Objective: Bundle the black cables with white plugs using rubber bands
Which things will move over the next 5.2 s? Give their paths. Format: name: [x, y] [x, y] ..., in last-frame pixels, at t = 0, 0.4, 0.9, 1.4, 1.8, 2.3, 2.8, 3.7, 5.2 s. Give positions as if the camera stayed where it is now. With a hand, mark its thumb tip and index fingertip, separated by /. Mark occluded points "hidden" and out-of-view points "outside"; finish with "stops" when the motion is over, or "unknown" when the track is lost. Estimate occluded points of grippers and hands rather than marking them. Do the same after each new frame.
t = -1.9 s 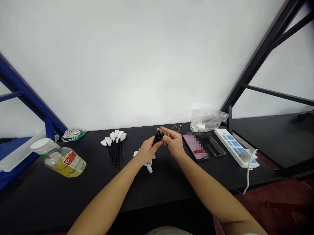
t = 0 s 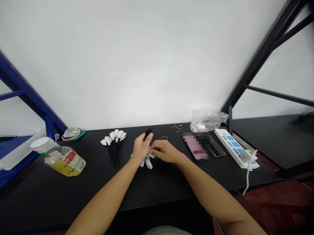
yellow rubber band: [150, 149] [152, 147] [152, 144] [152, 141] [152, 142] [154, 142] [159, 138] [160, 136] hidden
left hand: [152, 134]/[149, 142] [151, 133]/[151, 143] [156, 138]/[154, 143] [150, 134]/[149, 142] [151, 133]/[153, 139] [151, 132]/[151, 137] [158, 139]/[155, 138] [157, 136]/[158, 140] [161, 142]/[160, 142]
right hand: [150, 151]/[153, 154] [154, 148]/[154, 153] [155, 137]/[152, 135] [153, 143]/[154, 148] [157, 139]/[156, 145] [156, 140]/[154, 136] [160, 137]/[160, 133] [161, 135]/[162, 124] [159, 137]/[159, 136]

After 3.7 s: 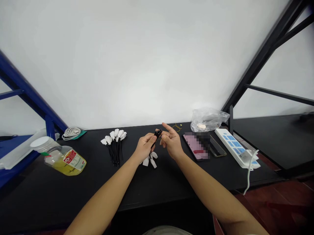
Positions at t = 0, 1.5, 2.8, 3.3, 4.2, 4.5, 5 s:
bundle of black cables with white plugs: [153, 146] [149, 148] [145, 132] [150, 138] stops
yellow rubber band: [160, 136] hidden hidden [150, 143] stops
left hand: [157, 135]/[159, 140] [161, 142]/[160, 142] [146, 132]/[145, 128] [145, 139]/[147, 132] [123, 143]/[127, 143] [126, 143]/[129, 141] [152, 139]/[152, 140]
right hand: [161, 134]/[162, 124] [159, 136]/[160, 135] [161, 132]/[162, 134] [157, 137]/[158, 139] [164, 138]/[162, 139] [164, 139]/[162, 139] [153, 146]/[153, 143]

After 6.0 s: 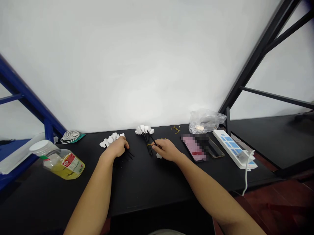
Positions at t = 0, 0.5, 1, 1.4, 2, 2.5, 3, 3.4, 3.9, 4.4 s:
left hand: [122, 149]/[128, 149] [133, 134]/[136, 132] [152, 140]/[151, 145] [154, 141]/[150, 145] [140, 137]/[141, 139] [124, 147]/[130, 147] [132, 131]/[133, 130] [154, 144]/[152, 143] [139, 139]/[140, 137] [120, 151]/[126, 149]

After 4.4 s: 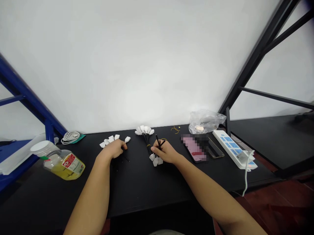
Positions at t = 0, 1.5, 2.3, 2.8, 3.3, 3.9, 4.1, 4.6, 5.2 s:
left hand: [119, 152]/[126, 149] [152, 148]/[150, 148] [126, 149]/[122, 147] [131, 141]/[130, 140] [148, 147]/[152, 148] [145, 148]/[145, 145] [124, 143]/[121, 144] [129, 149]/[132, 150] [125, 142]/[128, 142]
right hand: [152, 147]/[156, 151] [150, 150]/[153, 151] [153, 145]/[155, 148] [154, 145]/[153, 145] [152, 148]/[149, 143] [154, 148]/[154, 149] stops

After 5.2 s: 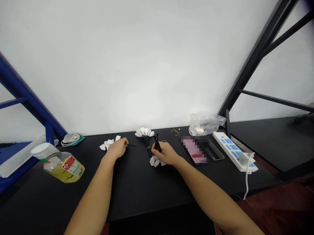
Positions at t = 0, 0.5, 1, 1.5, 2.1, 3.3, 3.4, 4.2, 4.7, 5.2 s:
left hand: [125, 144]/[128, 144] [121, 129]/[120, 127] [155, 145]/[152, 145] [125, 150]/[121, 149] [132, 147]/[134, 147] [117, 151]/[121, 148] [122, 151]/[125, 149] [148, 143]/[146, 144] [116, 149]/[112, 147] [117, 147]/[118, 144]

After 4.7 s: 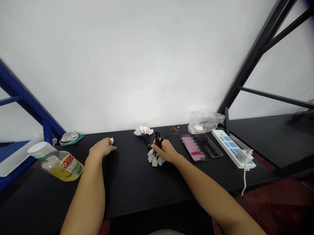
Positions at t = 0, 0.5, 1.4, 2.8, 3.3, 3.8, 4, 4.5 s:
left hand: [116, 147]/[111, 146] [116, 145]/[117, 142] [151, 144]/[148, 148] [110, 148]/[109, 147] [120, 142]/[120, 140] [119, 148]/[122, 144] [121, 150]/[125, 147] [130, 148]/[131, 149]
right hand: [152, 145]/[155, 149] [152, 144]/[154, 149] [153, 146]/[151, 144] [158, 140]/[159, 142] stops

